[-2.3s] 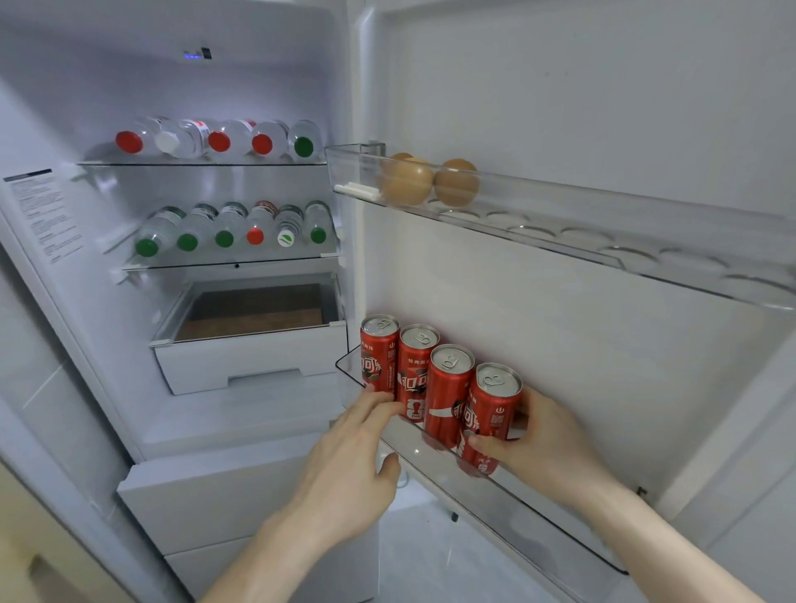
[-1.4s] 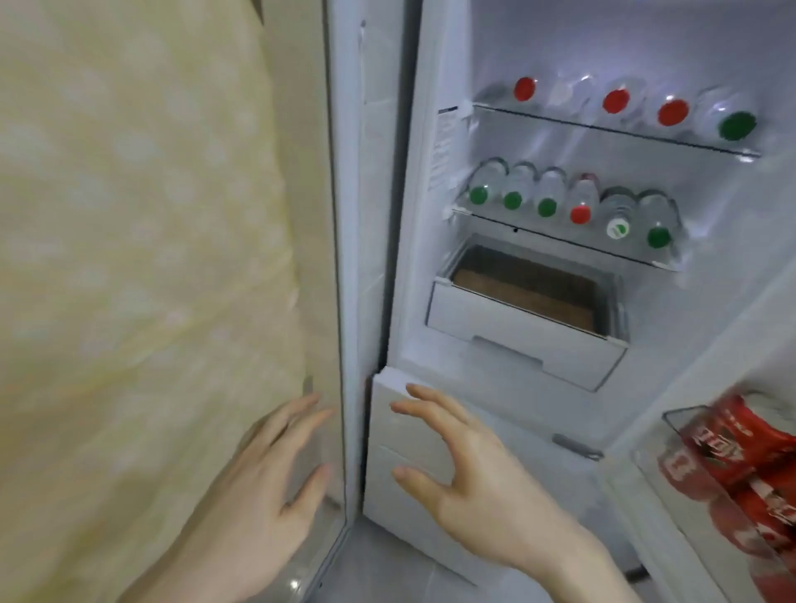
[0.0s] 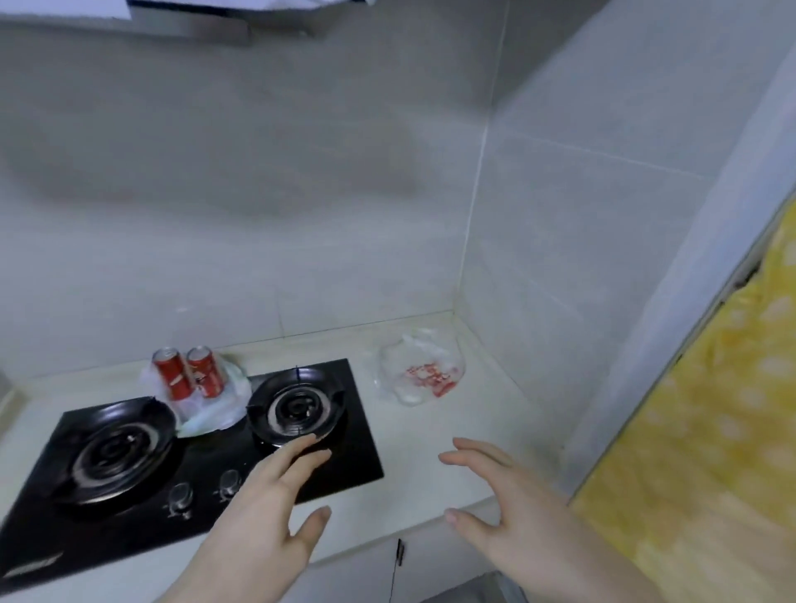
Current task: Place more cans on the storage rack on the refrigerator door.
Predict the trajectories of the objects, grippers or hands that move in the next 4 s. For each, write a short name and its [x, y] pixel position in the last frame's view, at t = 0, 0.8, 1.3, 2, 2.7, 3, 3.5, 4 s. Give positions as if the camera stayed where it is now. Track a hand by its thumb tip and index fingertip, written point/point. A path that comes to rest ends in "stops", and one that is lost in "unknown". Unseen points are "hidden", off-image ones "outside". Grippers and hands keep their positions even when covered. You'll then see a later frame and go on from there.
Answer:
left hand: [332, 506]/[333, 444] [165, 449]/[150, 412] [163, 398]/[157, 369] [137, 374]/[153, 356] [152, 378]/[160, 346] [154, 375]/[165, 350] [162, 370]/[179, 354] [171, 369]/[173, 347]
right hand: [443, 509]/[437, 454] [262, 395]/[246, 369] [243, 371]/[232, 347] [194, 379]/[199, 357] [192, 370]/[197, 342] [186, 371]/[190, 334] [192, 372]/[195, 353] [200, 362]/[205, 343]

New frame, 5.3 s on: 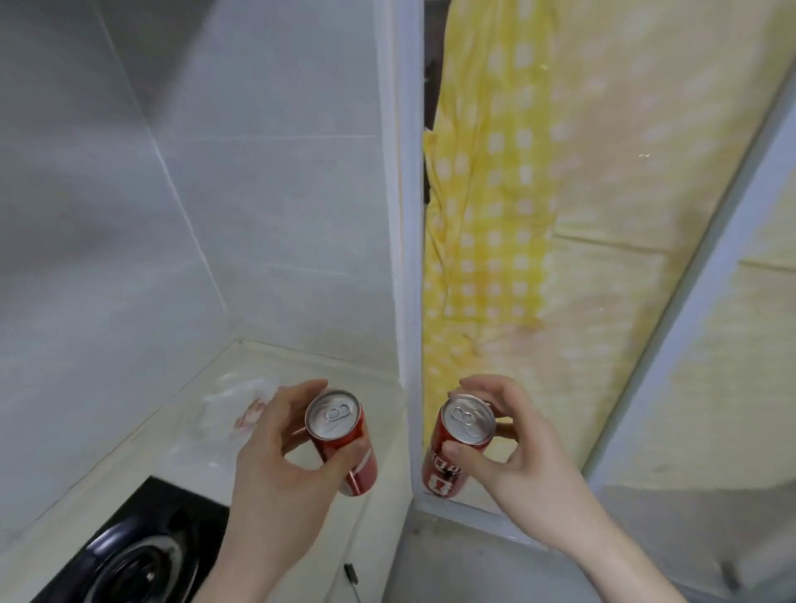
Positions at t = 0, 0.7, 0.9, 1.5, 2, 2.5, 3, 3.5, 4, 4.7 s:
red cola can with white ribbon: [341, 441] [693, 379] [785, 368] outside outside outside outside hidden hidden hidden
red cola can with white lettering: [456, 444] outside outside outside hidden hidden hidden hidden hidden hidden
left hand: [362, 457]/[330, 391] [709, 405]/[725, 342] outside outside outside unknown
right hand: [447, 449]/[462, 390] outside outside unknown

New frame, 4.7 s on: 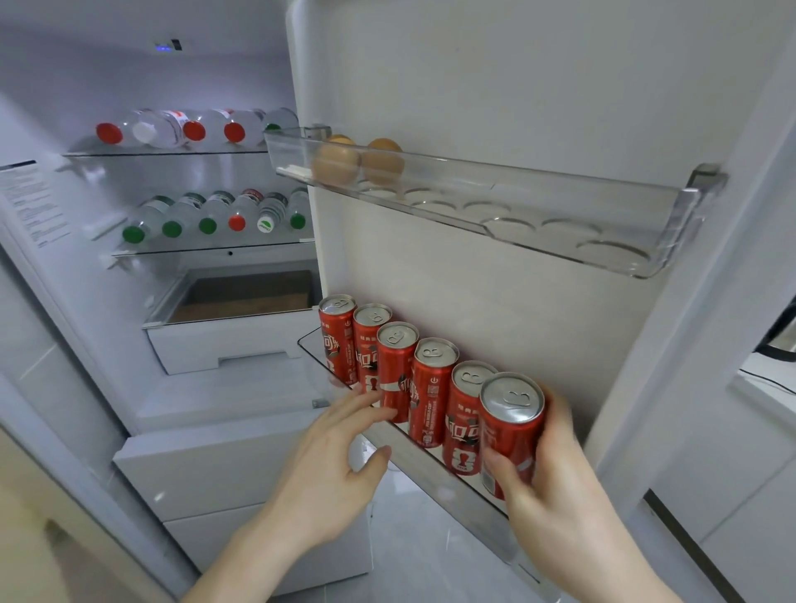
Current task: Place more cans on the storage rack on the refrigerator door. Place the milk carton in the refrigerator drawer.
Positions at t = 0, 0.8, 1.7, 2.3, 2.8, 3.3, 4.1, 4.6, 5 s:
left hand: [385, 444]/[399, 408] [385, 451]/[409, 399] [359, 450]/[386, 386] [53, 492]/[67, 429] outside unknown
right hand: [488, 449]/[505, 395] [509, 441]/[520, 398] [488, 429]/[535, 360] [110, 460]/[101, 398] outside unknown

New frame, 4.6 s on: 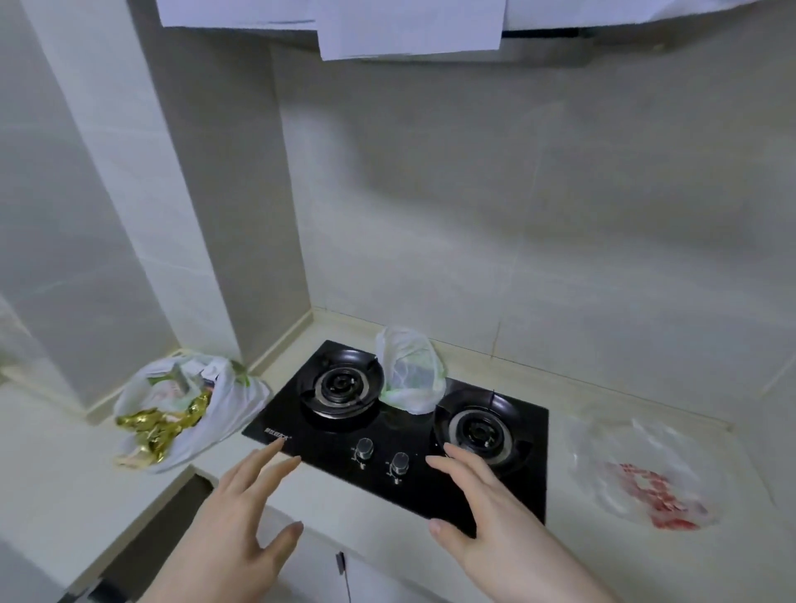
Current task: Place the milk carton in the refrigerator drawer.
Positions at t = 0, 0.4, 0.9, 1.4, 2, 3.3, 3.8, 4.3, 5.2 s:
white and green milk carton with red characters: [162, 377] [162, 377] [162, 377] [162, 377] [162, 377] [149, 359] [158, 321] [289, 350] outside
white and navy milk carton with round cap: [213, 374] [213, 374] [213, 374] [213, 374] [213, 374] [199, 348] [211, 326] [334, 390] outside
left hand: [308, 521]/[305, 449] [216, 513]/[201, 448] [131, 448]/[131, 399] [120, 421]/[127, 385] [140, 382]/[150, 359] [144, 356]/[146, 336] [157, 321]/[154, 295] [286, 351]/[291, 325] outside
right hand: [429, 516]/[424, 452] [336, 470]/[326, 420] [237, 426]/[239, 384] [218, 402]/[224, 372] [202, 382]/[212, 361] [190, 352]/[210, 344] [201, 336]/[229, 321] [318, 402]/[357, 381] unknown

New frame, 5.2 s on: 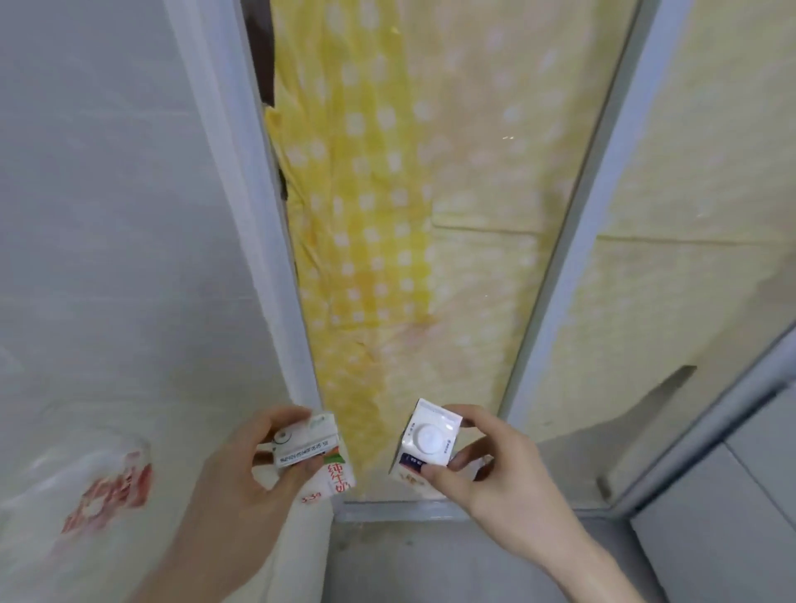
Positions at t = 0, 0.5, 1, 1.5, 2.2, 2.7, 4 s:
white and green milk carton with red characters: [313, 458] [496, 362] [740, 336] outside outside outside outside
white and navy milk carton with round cap: [425, 446] [618, 390] outside outside outside outside outside
left hand: [319, 462]/[313, 419] [491, 372]/[508, 333] [747, 337]/[759, 303] outside outside outside outside
right hand: [425, 472]/[433, 417] [600, 405]/[637, 375] outside outside outside outside outside

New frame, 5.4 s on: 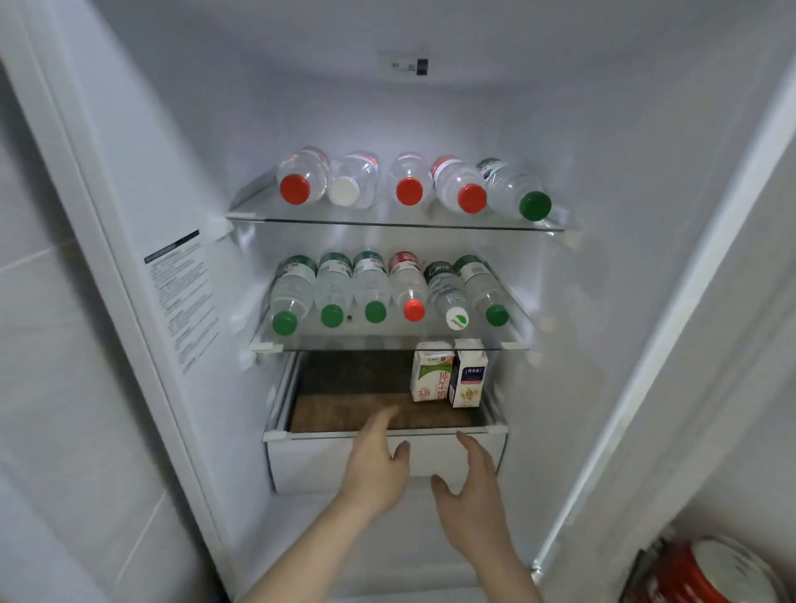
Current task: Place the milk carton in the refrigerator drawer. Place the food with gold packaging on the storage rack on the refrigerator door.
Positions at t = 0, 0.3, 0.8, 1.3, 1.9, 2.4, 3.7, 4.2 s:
left hand: [403, 439]/[397, 404] [343, 532]/[343, 485] outside unknown
right hand: [435, 475]/[457, 431] [411, 538]/[418, 478] outside unknown

